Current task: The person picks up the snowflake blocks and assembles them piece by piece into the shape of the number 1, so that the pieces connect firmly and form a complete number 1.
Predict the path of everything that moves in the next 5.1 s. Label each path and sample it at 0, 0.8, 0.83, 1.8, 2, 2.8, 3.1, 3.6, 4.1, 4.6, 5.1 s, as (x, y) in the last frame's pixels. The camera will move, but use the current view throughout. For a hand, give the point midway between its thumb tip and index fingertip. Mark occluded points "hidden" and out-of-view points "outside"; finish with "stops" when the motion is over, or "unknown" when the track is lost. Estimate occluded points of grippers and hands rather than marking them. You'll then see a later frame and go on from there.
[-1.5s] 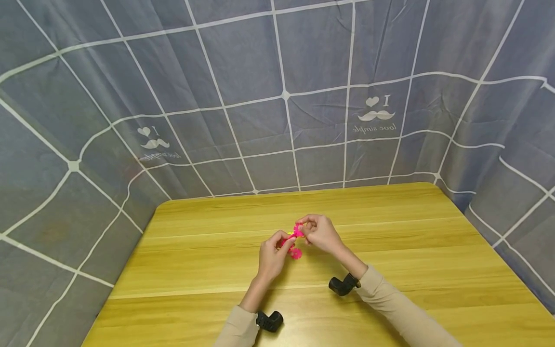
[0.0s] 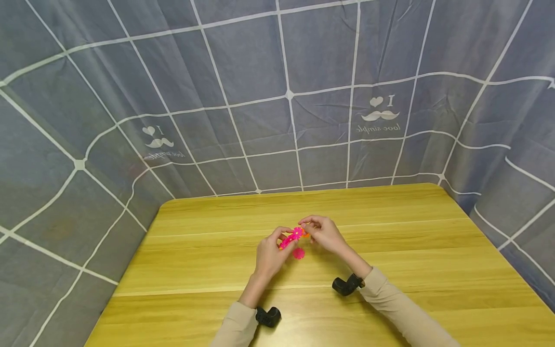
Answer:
chain of pink, yellow and orange snowflake blocks: (288, 241) (282, 235) (282, 235) (282, 228) (282, 228) (280, 230) (282, 230) (284, 227) (287, 227) stops
pink snowflake block: (298, 254) (298, 254) (298, 254) (298, 253) (298, 253) (303, 243) (305, 233) (306, 219) stops
left hand: (292, 237) (284, 233) (284, 233) (286, 225) (286, 224) (285, 227) (286, 228) (289, 226) (292, 226) (294, 227) (295, 229)
right hand: (297, 226) (296, 245) (296, 245) (293, 254) (294, 255) (300, 240) (303, 230) (303, 217) stops

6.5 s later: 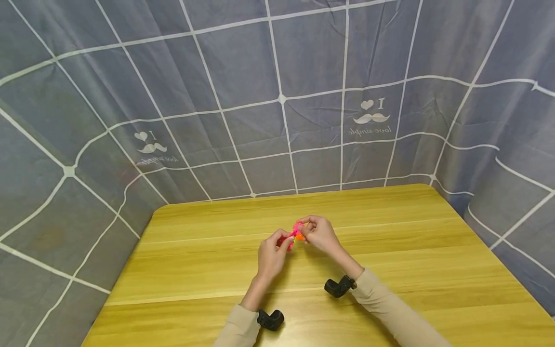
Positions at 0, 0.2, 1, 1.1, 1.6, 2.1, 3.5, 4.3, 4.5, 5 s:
chain of pink, yellow and orange snowflake blocks: (289, 237) (289, 237) (285, 239) (284, 239) (275, 236) (272, 233) (274, 231) (276, 232) stops
pink snowflake block: (298, 227) (298, 228) (294, 229) (293, 229) (284, 226) (280, 224) (282, 223) (286, 224) (287, 226) (290, 227)
orange snowflake block: (300, 236) (300, 236) (300, 236) (300, 236) (300, 236) (300, 236) (301, 234) (302, 223) stops
left hand: (291, 238) (291, 239) (288, 237) (288, 236) (280, 233) (277, 230) (279, 229) (284, 229) (285, 230) (287, 232)

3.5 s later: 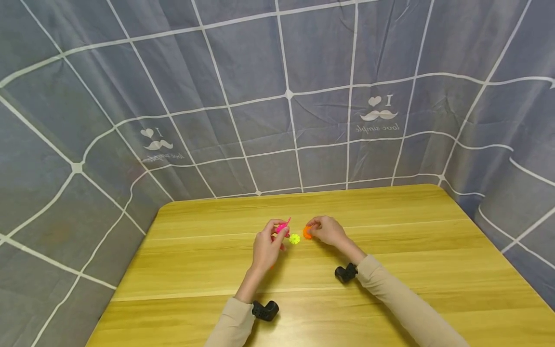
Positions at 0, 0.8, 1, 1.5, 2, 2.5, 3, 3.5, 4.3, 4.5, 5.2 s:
chain of pink, yellow and orange snowflake blocks: (280, 228) (283, 230) (284, 231) (286, 232) (288, 234) (289, 236) (289, 236) (292, 236) (288, 235) (287, 237) (280, 237)
pink snowflake block: (288, 221) (292, 222) (293, 224) (296, 225) (297, 227) (297, 230) (298, 230) (300, 231) (296, 227) (295, 230) (288, 230)
orange snowflake block: (308, 232) (309, 221) (309, 220) (308, 218) (305, 220) (303, 223) (303, 223) (306, 224) (301, 222) (300, 223) (293, 223)
left hand: (285, 227) (290, 226) (292, 228) (293, 230) (295, 232) (295, 234) (297, 235) (299, 235) (296, 230) (295, 229) (288, 229)
right hand: (306, 229) (308, 219) (307, 218) (305, 215) (302, 217) (300, 220) (302, 220) (304, 222) (302, 219) stops

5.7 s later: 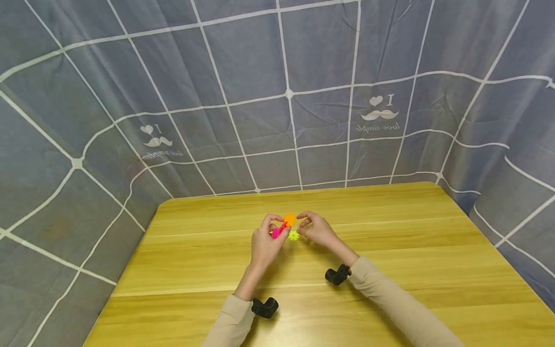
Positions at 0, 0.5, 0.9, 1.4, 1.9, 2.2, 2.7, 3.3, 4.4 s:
chain of pink, yellow and orange snowflake blocks: (277, 232) (274, 231) (273, 230) (274, 230) (276, 229) (278, 229) (281, 229) (283, 229) (289, 232)
yellow snowflake block: (294, 235) (293, 234) (294, 234) (295, 236) (300, 230) (304, 223) (306, 212) (303, 210) (303, 215)
left hand: (283, 225) (282, 220) (279, 219) (281, 221) (284, 221) (285, 221) (289, 222) (291, 222) (296, 227)
right hand: (294, 225) (290, 233) (288, 235) (292, 235) (296, 228) (300, 221) (303, 209) (300, 206) (298, 211)

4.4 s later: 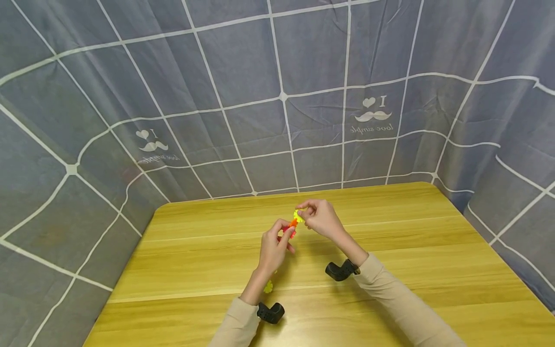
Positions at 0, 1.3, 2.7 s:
chain of pink, yellow and orange snowflake blocks: (284, 233) (289, 248) (300, 245)
pink snowflake block: (288, 229) (295, 226) (300, 226)
left hand: (292, 228) (290, 225) (294, 245)

